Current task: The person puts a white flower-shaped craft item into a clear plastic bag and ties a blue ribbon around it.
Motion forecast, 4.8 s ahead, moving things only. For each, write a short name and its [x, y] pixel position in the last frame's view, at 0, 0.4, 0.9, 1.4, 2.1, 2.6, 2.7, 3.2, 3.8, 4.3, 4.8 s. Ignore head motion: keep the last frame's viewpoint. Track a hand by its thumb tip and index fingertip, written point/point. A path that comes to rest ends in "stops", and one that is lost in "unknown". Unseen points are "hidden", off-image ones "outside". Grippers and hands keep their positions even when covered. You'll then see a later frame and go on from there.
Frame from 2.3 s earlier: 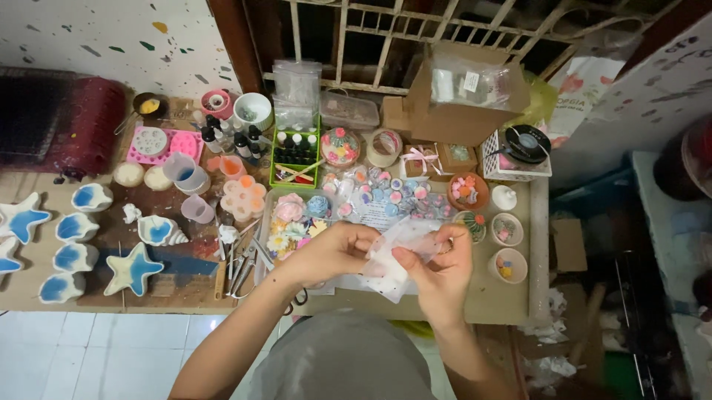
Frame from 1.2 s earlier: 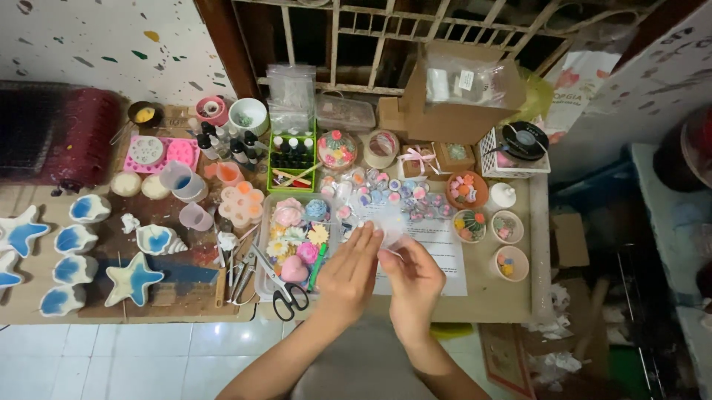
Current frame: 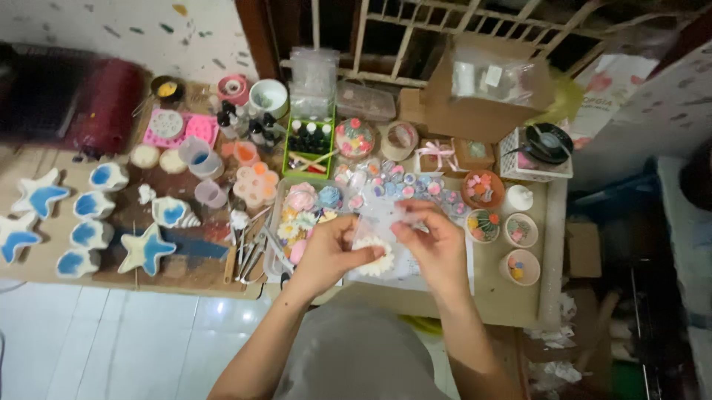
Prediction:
white flower-shaped craft: [373, 257] [302, 234] [226, 309] [268, 282] [328, 248] [349, 226] [358, 225] [376, 204] [376, 221] [374, 234] [376, 240]
clear plastic bag: [377, 239] [303, 217] [217, 297] [263, 270] [330, 233] [359, 215] [372, 216] [391, 195] [393, 205] [388, 224] [390, 231]
light blue ribbon: hidden hidden hidden hidden [359, 218] [386, 216] [392, 215] [420, 214] [407, 239] [410, 259] [412, 259]
left hand: [379, 250]/[377, 238] [304, 230]/[303, 217] [216, 295]/[219, 289] [257, 262]/[271, 254] [326, 222]/[338, 212] [364, 207]/[370, 205] [378, 209]/[384, 206] [403, 188]/[410, 191] [399, 203]/[395, 200] [398, 220]/[391, 208] [400, 220]/[390, 218]
right hand: [396, 226]/[402, 219] [366, 187]/[368, 183] [317, 199]/[324, 195] [315, 198]/[318, 196] [371, 220]/[363, 204] [435, 240]/[426, 220] [443, 227]/[435, 216] [433, 197]/[420, 197] [415, 214]/[408, 208] [408, 229]/[405, 225] [405, 233]/[403, 227]

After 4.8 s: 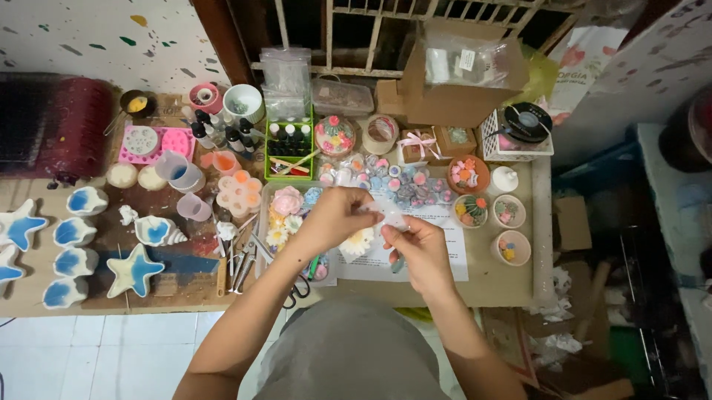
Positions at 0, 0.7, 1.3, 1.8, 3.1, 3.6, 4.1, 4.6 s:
white flower-shaped craft: [356, 241] [358, 248] [361, 249] [356, 250] [361, 258] [366, 254] stops
clear plastic bag: [369, 230] [364, 241] [365, 245] [362, 245] [365, 253] [369, 249] stops
light blue ribbon: [395, 256] [389, 255] [380, 231] [378, 229] [336, 203] [373, 223] [358, 221] [355, 220]
left hand: [378, 218]/[368, 217] [374, 226]/[367, 224] [370, 226]/[371, 229] [372, 230]/[370, 228] [362, 218]/[368, 197] [354, 214]/[374, 228] [373, 238]/[366, 235] [375, 240]/[369, 234]

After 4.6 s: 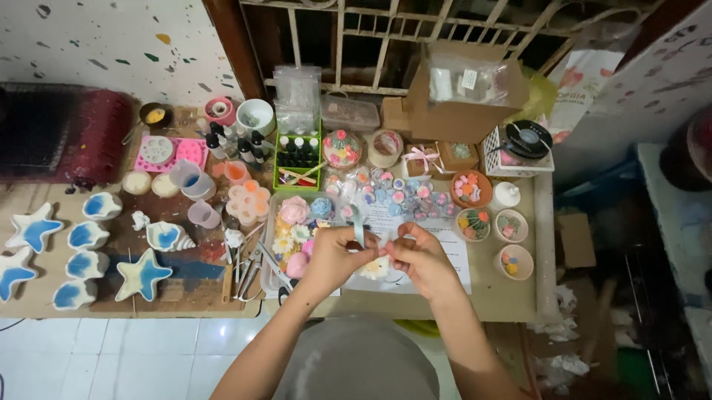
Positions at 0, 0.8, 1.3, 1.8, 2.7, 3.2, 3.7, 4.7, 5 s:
clear plastic bag: [377, 260] [376, 227] [385, 226] [382, 239] [385, 221] [387, 210] [394, 210] [397, 208] [396, 215]
light blue ribbon: [360, 231] [354, 209] [359, 212] [363, 219] [318, 219] [381, 232] [381, 230] [388, 223] [389, 227]
left hand: [379, 251]/[374, 244] [377, 210]/[367, 213] [380, 218]/[377, 214] [384, 227]/[372, 224] [374, 221]/[376, 220] [387, 208]/[382, 204] [389, 210]/[384, 206] stops
right hand: [392, 243]/[398, 233] [356, 298]/[354, 282] [387, 221]/[398, 213] [412, 220]/[407, 216] [349, 236]/[347, 230] [390, 249]/[392, 234] [398, 233]/[393, 229] [397, 234]/[399, 228] [402, 238]/[410, 235]

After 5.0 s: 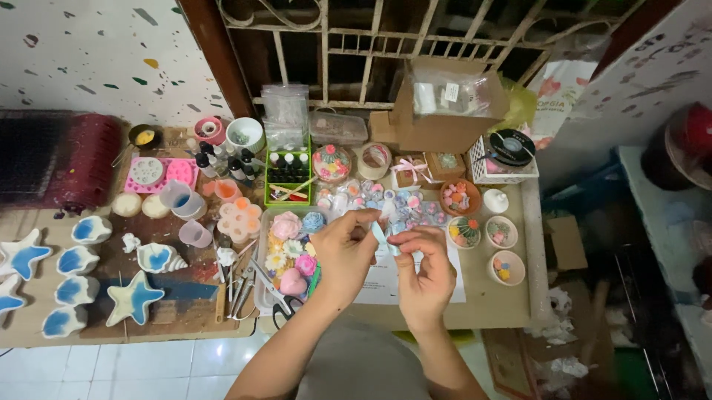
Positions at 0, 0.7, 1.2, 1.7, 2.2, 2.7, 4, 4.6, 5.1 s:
white flower-shaped craft: hidden hidden hidden [415, 246] [412, 252] [398, 274] [391, 289] [380, 289] [377, 285]
clear plastic bag: [388, 226] [389, 234] [396, 228] [416, 235] [415, 242] [400, 263] [390, 278] [383, 278] [381, 276]
light blue ribbon: [383, 238] [407, 246] [414, 238] [424, 232] [426, 235] [405, 243] [407, 245] [388, 256] [407, 246]
left hand: [381, 224]/[379, 218] [385, 226]/[382, 223] [387, 235]/[385, 220] [391, 243]/[391, 215] [405, 236]/[392, 230] [371, 215]/[370, 225] [368, 207]/[370, 219] [359, 201]/[353, 196] [383, 238]/[379, 238]
right hand: [395, 248]/[403, 245] [394, 244]/[399, 239] [419, 233]/[422, 223] [449, 224]/[454, 214] [451, 228]/[456, 219] [446, 243]/[447, 238] [391, 260]/[385, 248] [385, 261]/[383, 251] [389, 251]/[394, 242]

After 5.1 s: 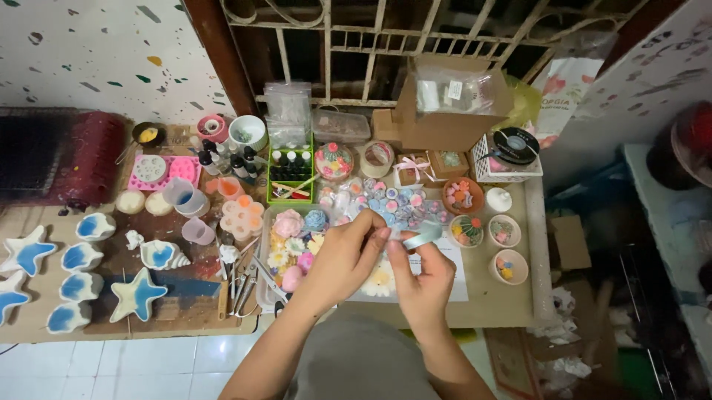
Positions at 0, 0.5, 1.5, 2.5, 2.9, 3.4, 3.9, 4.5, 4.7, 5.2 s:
white flower-shaped craft: [379, 279] [384, 279] [385, 281] [382, 238] [385, 239] [381, 244] [394, 249] [391, 248] [389, 254] [391, 258]
clear plastic bag: [383, 270] [386, 269] [385, 272] [384, 230] [388, 232] [386, 235] [395, 237] [392, 238] [390, 244] [390, 248]
light blue ribbon: [409, 241] [416, 253] [407, 246] [397, 230] [404, 231] [407, 232] [403, 228] [404, 229] [398, 233] [398, 234]
left hand: [386, 232]/[381, 232] [382, 238]/[377, 246] [390, 252]/[383, 261] [391, 217]/[384, 220] [397, 222]/[389, 220] [398, 225]/[387, 232] [374, 227]/[378, 227] [380, 229]/[368, 213] [376, 256]/[368, 229] [363, 257]/[366, 248]
right hand: [392, 246]/[396, 236] [418, 246]/[411, 244] [424, 237]/[421, 246] [402, 272]/[392, 251] [405, 245]/[403, 236] [406, 246]/[406, 233] [415, 242]/[414, 231] [408, 241]/[407, 231] [406, 242]/[404, 231] [401, 245]/[400, 234]

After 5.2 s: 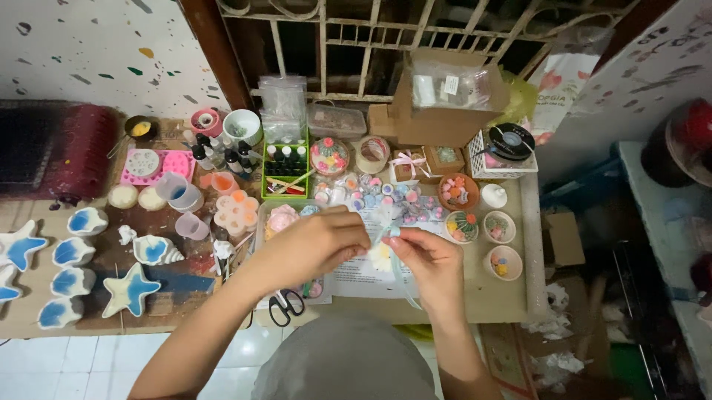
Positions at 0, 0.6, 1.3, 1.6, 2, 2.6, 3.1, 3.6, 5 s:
light blue ribbon: [390, 232] [387, 239] [383, 237] [386, 238] [387, 241] [387, 241] [388, 239] [385, 239] [378, 224]
left hand: [356, 255]/[358, 246] [371, 241]/[374, 235] [370, 239]/[376, 209] [375, 234]/[378, 202] [380, 239]/[376, 200] [380, 240]/[367, 202] [375, 241]/[368, 210] [373, 238]/[362, 214] [381, 227]/[379, 219]
right hand: [394, 243]/[393, 232] [390, 250]/[388, 240] [388, 245]/[384, 235] [390, 249]/[392, 240] [389, 249]/[395, 243] [388, 252]/[395, 246] [384, 250]/[393, 246] [395, 245]/[394, 238] [408, 228]/[410, 222]

